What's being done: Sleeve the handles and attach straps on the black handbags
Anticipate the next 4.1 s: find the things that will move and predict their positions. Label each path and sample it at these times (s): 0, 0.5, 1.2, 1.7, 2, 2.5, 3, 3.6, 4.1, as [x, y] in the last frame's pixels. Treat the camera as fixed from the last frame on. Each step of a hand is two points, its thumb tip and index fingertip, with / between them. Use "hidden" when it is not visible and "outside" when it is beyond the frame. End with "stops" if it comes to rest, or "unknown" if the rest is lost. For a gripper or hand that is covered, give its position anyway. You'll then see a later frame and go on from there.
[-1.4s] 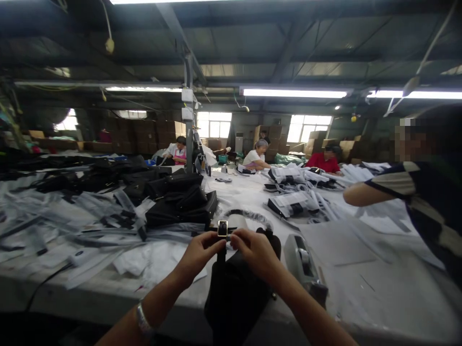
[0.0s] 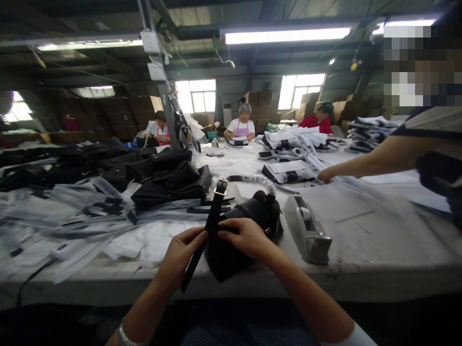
black handbag: [244, 235] [244, 233] [243, 233] [243, 233] [243, 234] [242, 234] [238, 246] [239, 256] [240, 254]
black strap with gold buckle: [210, 229] [213, 223] [215, 228] [215, 232] [216, 235] [217, 230] [208, 235] [206, 243] [207, 241]
left hand: [210, 233]/[213, 227] [213, 229]/[212, 227] [212, 234]/[214, 229] [216, 234]/[216, 232] [216, 235]/[216, 233] [215, 232]/[215, 230] [219, 186]/[228, 196] [230, 203]/[236, 206] [233, 205]/[226, 216]
right hand: [220, 233]/[216, 226] [219, 231]/[215, 225] [219, 234]/[217, 227] [220, 235]/[217, 229] [221, 238]/[219, 231] [221, 238]/[219, 234] [245, 180]/[236, 187] [252, 170]/[242, 179] [259, 173]/[247, 176]

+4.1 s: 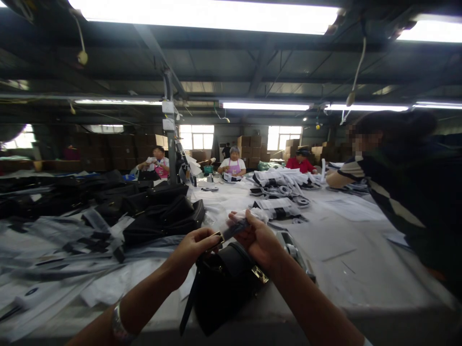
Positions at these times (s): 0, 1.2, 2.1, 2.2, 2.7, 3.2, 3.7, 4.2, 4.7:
black handbag: [227, 284] [226, 280] [232, 275] [233, 275] [232, 274] [231, 277] [233, 272] stops
black strap with gold buckle: [199, 271] [198, 270] [203, 274] [204, 273] [199, 281] [198, 285] [200, 299] [207, 292] [205, 292]
translucent plastic sleeve: hidden hidden hidden hidden hidden hidden [181, 272] [181, 272] [170, 281]
left hand: [223, 237]/[217, 247] [215, 226]/[223, 225] [220, 223]/[225, 215] [224, 227]/[227, 218] [214, 250]/[216, 240] [203, 268]/[203, 249] [201, 311]/[206, 323] [190, 289]/[195, 278] [170, 289]/[173, 281]
right hand: [245, 211]/[235, 212] [221, 233]/[216, 230] [212, 256]/[208, 260] [214, 255]/[209, 257] [215, 279]/[213, 260] [225, 265]/[221, 254] [199, 309]/[196, 308] [199, 301]/[201, 317] [199, 299]/[199, 316]

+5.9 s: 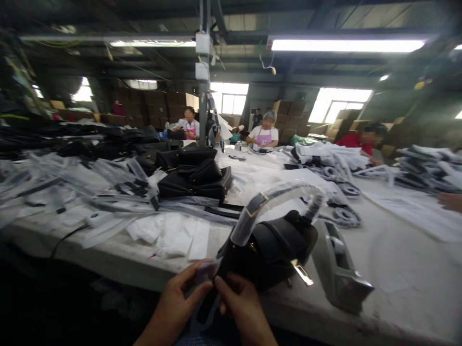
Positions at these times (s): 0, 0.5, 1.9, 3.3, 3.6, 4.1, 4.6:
black strap with gold buckle: [223, 271] [220, 277] [226, 264] [225, 249] [225, 252] [224, 255] [227, 257]
translucent plastic sleeve: [206, 274] [184, 303] [212, 295] [217, 264] [218, 264] [213, 282] [226, 266]
left hand: [210, 282]/[209, 262] [192, 280]/[189, 282] [222, 260]/[224, 257] [220, 256]/[220, 256] [215, 266]/[224, 260] [201, 313]/[215, 299] [226, 267]/[222, 262]
right hand: [215, 274]/[208, 281] [215, 283]/[219, 307] [230, 273]/[221, 271] [225, 248]/[223, 268] [231, 250]/[220, 268] [227, 252]/[225, 276] [239, 259]/[236, 282]

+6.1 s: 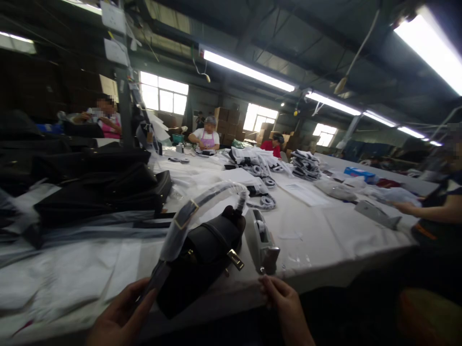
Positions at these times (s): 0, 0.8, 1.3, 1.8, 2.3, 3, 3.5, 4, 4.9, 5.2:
black handbag: hidden [204, 254] [208, 260] [209, 259] [206, 260] [199, 273] [184, 244] [193, 256] [208, 248] [207, 246]
black strap with gold buckle: hidden [157, 286] [159, 293] [160, 296] [155, 298] [191, 323] hidden hidden hidden hidden
translucent plastic sleeve: hidden [149, 298] [150, 312] [154, 315] [145, 317] outside hidden hidden hidden hidden
translucent plastic sleeve: hidden hidden hidden hidden hidden hidden hidden [140, 263] [144, 266] [147, 256]
piece of clear tape: [263, 271] [159, 291] hidden hidden hidden hidden hidden hidden hidden hidden
right hand: [262, 279]/[259, 283] [158, 286]/[156, 315] [157, 297]/[150, 309] [148, 301]/[145, 314] [159, 303]/[139, 317] [201, 128]/[193, 143] [196, 147]/[203, 144] [203, 232]/[205, 237] [178, 282]/[174, 296] [177, 283]/[173, 297]

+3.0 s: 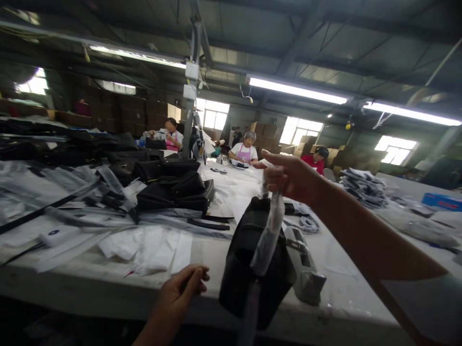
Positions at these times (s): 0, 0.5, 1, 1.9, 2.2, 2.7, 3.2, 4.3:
black handbag: [256, 264] [241, 241] [239, 256] [251, 252] stops
translucent plastic sleeve: hidden hidden [201, 250] [197, 255] [201, 247] [200, 244] [198, 247] [174, 316]
left hand: [202, 271]/[207, 273] [205, 260]/[204, 241] [215, 277]/[212, 293] [208, 237]/[207, 232] [207, 228]/[205, 229] [201, 227]/[197, 224] [190, 233]/[195, 232] [193, 295]/[189, 288]
right hand: [263, 155]/[255, 165] [257, 168]/[260, 165] [256, 234]/[255, 240] [229, 273]/[223, 286] [228, 273]/[221, 286] [228, 272]/[219, 284] [225, 274]/[217, 282] [228, 271]/[221, 269]

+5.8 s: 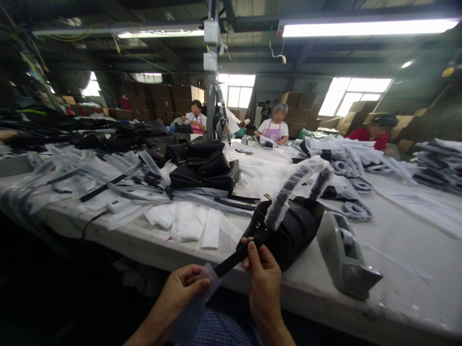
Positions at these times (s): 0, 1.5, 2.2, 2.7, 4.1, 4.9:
translucent plastic sleeve: [195, 303] [198, 301] [198, 301] [198, 301] [245, 265] [249, 251]
left hand: [212, 280]/[212, 277] [217, 282]/[213, 280] [218, 282]/[213, 281] [216, 281]/[212, 278] [260, 228]/[259, 231] [251, 245]/[252, 244]
right hand: [251, 244]/[246, 239] [252, 243]/[248, 238] [252, 246]/[248, 241] [253, 245]/[248, 240] [259, 239]/[254, 244] [255, 237]/[254, 249]

